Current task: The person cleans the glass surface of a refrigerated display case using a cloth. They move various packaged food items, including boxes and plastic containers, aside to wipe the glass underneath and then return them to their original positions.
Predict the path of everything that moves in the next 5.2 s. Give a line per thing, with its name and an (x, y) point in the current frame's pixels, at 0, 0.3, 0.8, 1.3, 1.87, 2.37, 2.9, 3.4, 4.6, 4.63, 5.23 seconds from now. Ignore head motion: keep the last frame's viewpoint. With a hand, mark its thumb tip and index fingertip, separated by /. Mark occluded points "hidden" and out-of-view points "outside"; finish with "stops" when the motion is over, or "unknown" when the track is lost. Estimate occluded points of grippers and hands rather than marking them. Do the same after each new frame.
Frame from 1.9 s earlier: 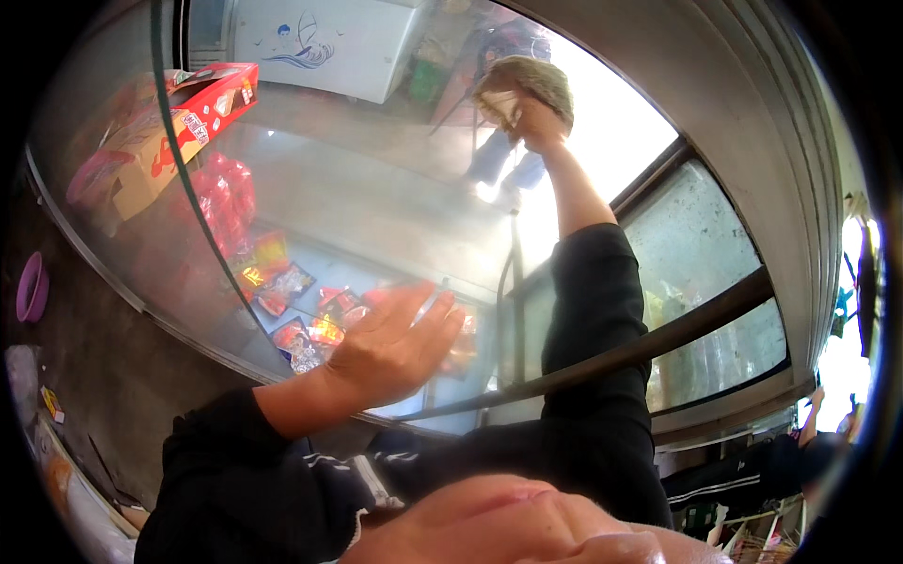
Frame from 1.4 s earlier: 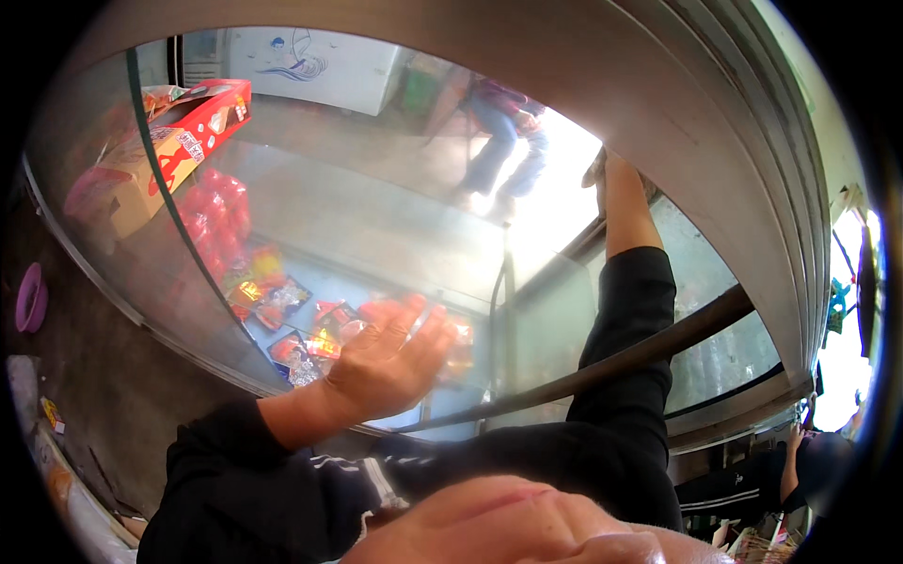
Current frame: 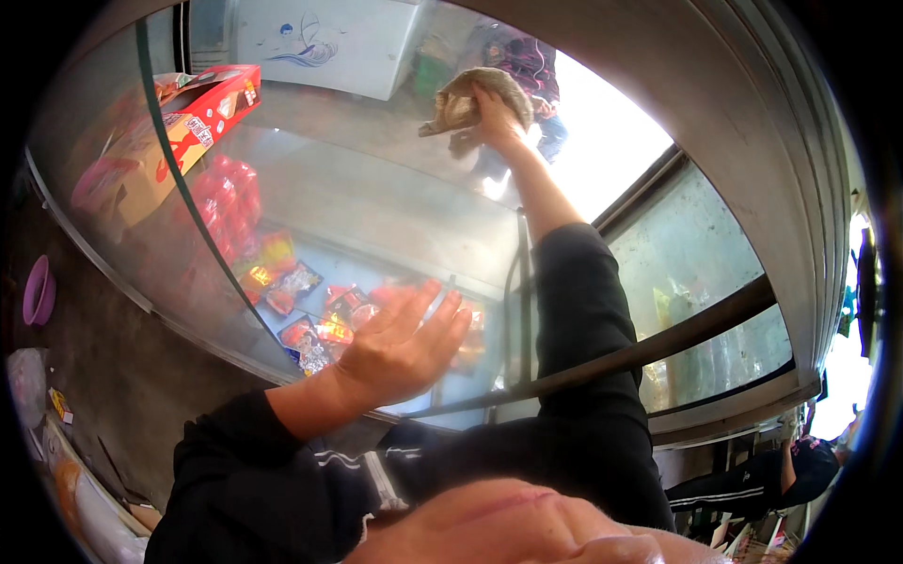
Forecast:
gray-brown cleaning cloth: (477, 103) (564, 133) (549, 127) (587, 192) (528, 158) (550, 168) (588, 181) (572, 190) (560, 169) (551, 176) (562, 190)
left hand: (454, 342)/(469, 313) (446, 344)/(464, 315) (453, 347)/(470, 319) (450, 348)/(469, 320) (452, 338)/(471, 313) (431, 336)/(448, 315) (445, 338)/(467, 315) (442, 336)/(465, 313) (445, 333)/(469, 311) (445, 334)/(469, 311) (453, 335)/(476, 312)
right hand: (483, 122)/(488, 80) (562, 141)/(577, 110) (537, 130)/(546, 96) (597, 177)/(602, 167) (541, 157)/(526, 132) (537, 143)/(533, 131) (586, 164)/(584, 149) (583, 162)/(584, 155) (593, 161)/(593, 147) (591, 167)/(591, 155) (602, 173)/(595, 164)

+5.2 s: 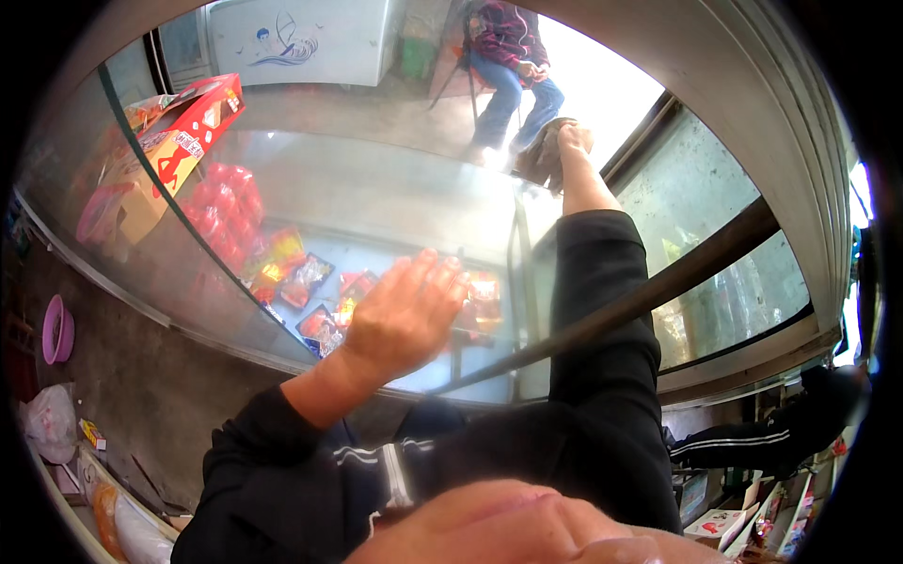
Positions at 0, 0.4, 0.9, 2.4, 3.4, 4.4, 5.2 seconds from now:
gray-brown cleaning cloth: (547, 149) (568, 141) (502, 107) (479, 139) (462, 109) (474, 125) (475, 129)
right hand: (584, 126)/(576, 118) (578, 118)/(596, 111) (519, 108)/(506, 78) (499, 135)/(474, 124) (493, 102)/(482, 74) (487, 124)/(468, 102) (479, 126)/(466, 105)

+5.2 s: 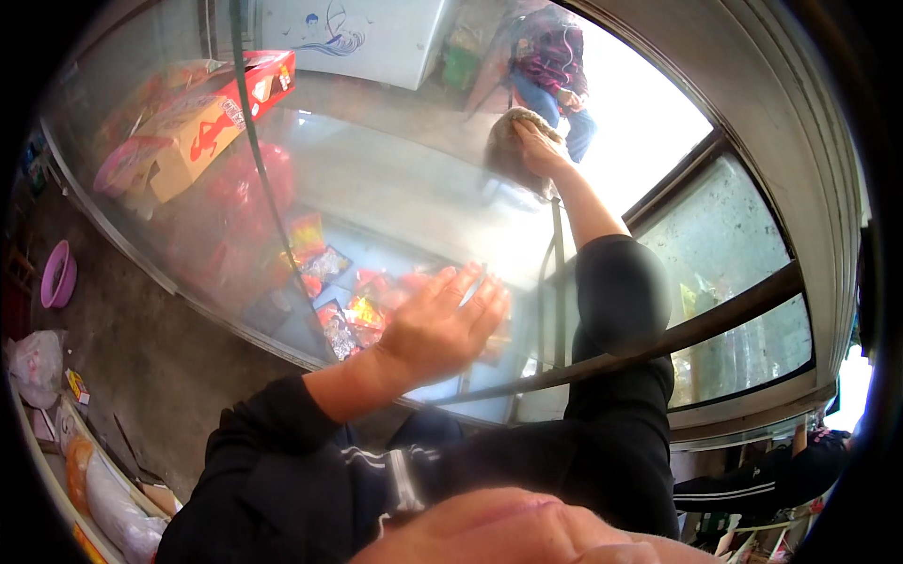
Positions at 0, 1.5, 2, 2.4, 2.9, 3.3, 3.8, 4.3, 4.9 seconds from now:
gray-brown cleaning cloth: (522, 148) (629, 180) (627, 188) (625, 194) (619, 222) (670, 264) (614, 504) (335, 430) (537, 77)
left hand: (484, 320)/(504, 296) (479, 310)/(504, 285) (475, 312)/(497, 292) (472, 309)/(498, 287) (470, 309)/(500, 281) (486, 301)/(509, 276) (496, 522)/(528, 437) (362, 499)/(345, 424) (277, 301)/(253, 284)
right hand: (527, 146)/(517, 124) (610, 147)/(616, 139) (618, 129)/(637, 112) (636, 171)/(660, 159) (647, 194)/(638, 191) (699, 256)/(706, 226) (682, 509)/(714, 462) (358, 450)/(378, 380) (532, 40)/(541, 46)

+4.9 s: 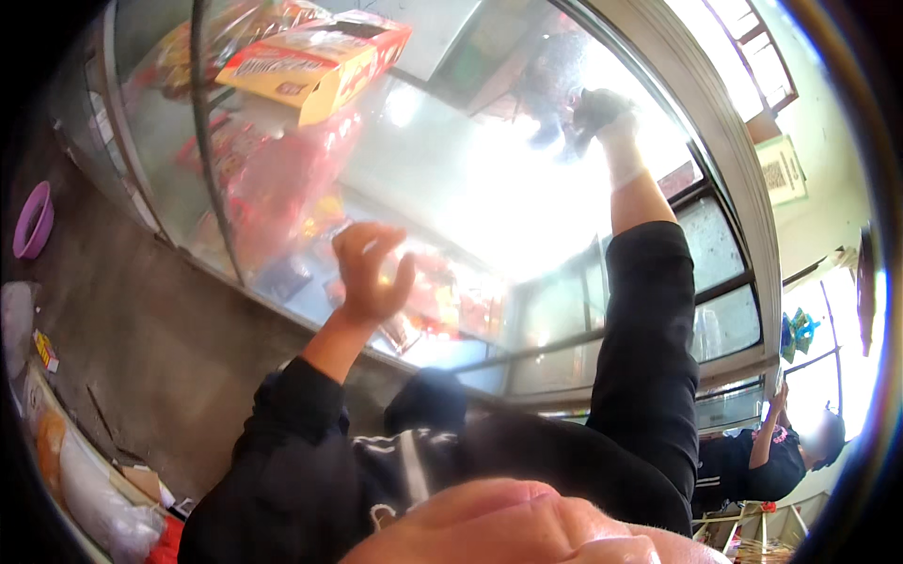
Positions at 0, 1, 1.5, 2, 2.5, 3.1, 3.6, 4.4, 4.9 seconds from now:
gray-brown cleaning cloth: (598, 116) (581, 57) (567, 67) (547, 84) (574, 68) (607, 108) (561, 69) (471, 73) (589, 180)
left hand: (406, 254)/(402, 233) (409, 267)/(424, 251) (411, 266)/(430, 247) (414, 265)/(431, 246) (418, 273)/(435, 253) (416, 269)/(436, 248) (414, 267)/(433, 250) (415, 266)/(436, 249) (416, 268)/(440, 244)
right hand: (606, 88)/(606, 91) (568, 60)/(582, 44) (555, 68)/(568, 69) (538, 97)/(541, 71) (556, 57)/(568, 53) (593, 96)/(601, 87) (549, 59)/(549, 49) (473, 75)/(475, 56) (573, 151)/(574, 138)

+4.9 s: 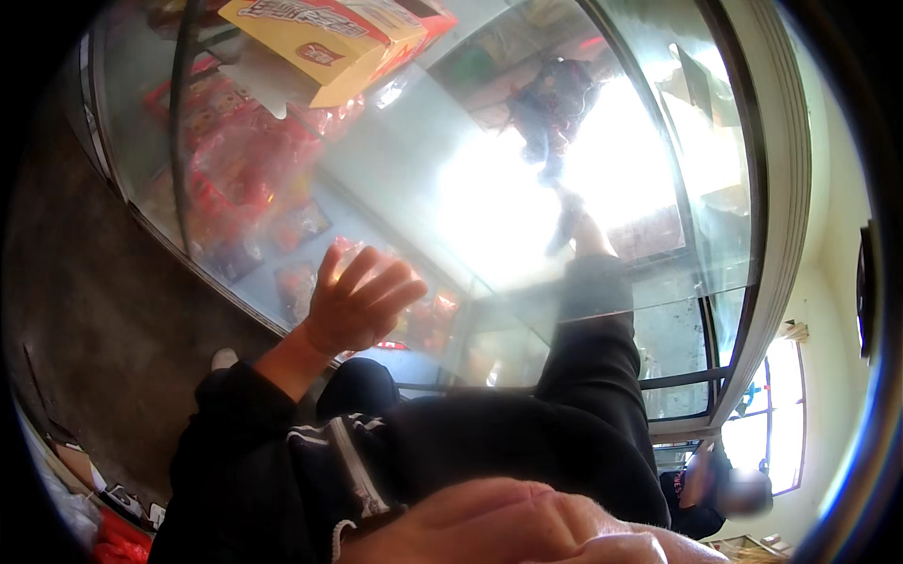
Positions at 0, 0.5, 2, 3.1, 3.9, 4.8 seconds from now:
gray-brown cleaning cloth: (567, 220) (476, 73) (525, 131) (524, 463) (514, 455) (588, 339)
left hand: (388, 303)/(420, 283) (388, 303)/(420, 290) (384, 300)/(411, 284) (498, 527)/(495, 438) (497, 458)/(510, 424) (396, 470)/(426, 449)
right hand: (559, 189)/(562, 174) (478, 68)/(488, 58) (504, 120)/(507, 109) (554, 448)/(553, 417) (528, 482)/(540, 450) (642, 340)/(625, 306)

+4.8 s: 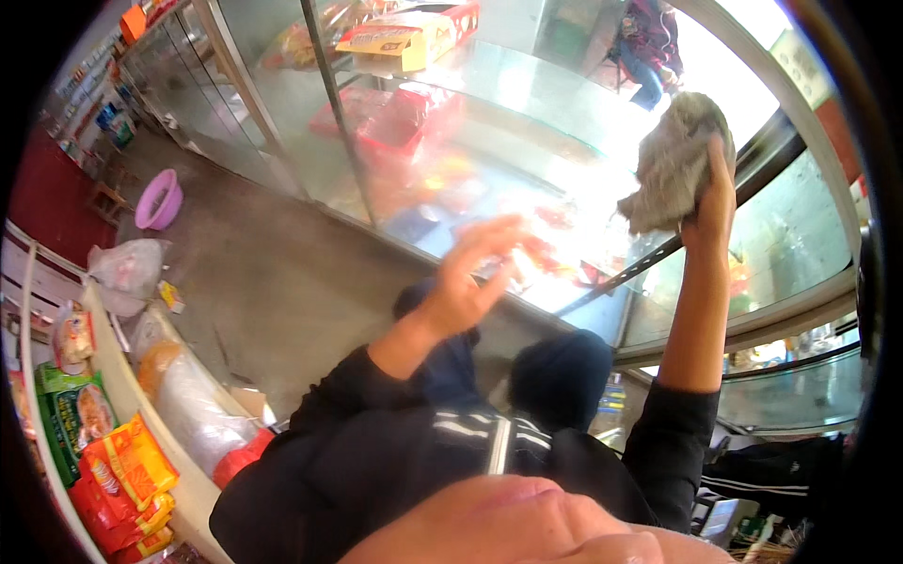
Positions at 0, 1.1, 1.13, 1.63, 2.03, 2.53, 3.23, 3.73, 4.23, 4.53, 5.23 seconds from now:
gray-brown cleaning cloth: (677, 164) outside outside outside (600, 13) outside outside (515, 15) outside outside (658, 32)
left hand: (506, 269)/(525, 238) (510, 185)/(523, 158) (511, 183)/(524, 157) (514, 188)/(524, 159) (509, 184)/(522, 155) (518, 186)/(529, 155) (512, 191)/(524, 161) (506, 187)/(515, 161) stops
right hand: (715, 139)/(700, 129) outside outside outside (586, 6)/outside outside (522, 2)/outside (516, 26)/(513, 8) outside outside (639, 16)/outside

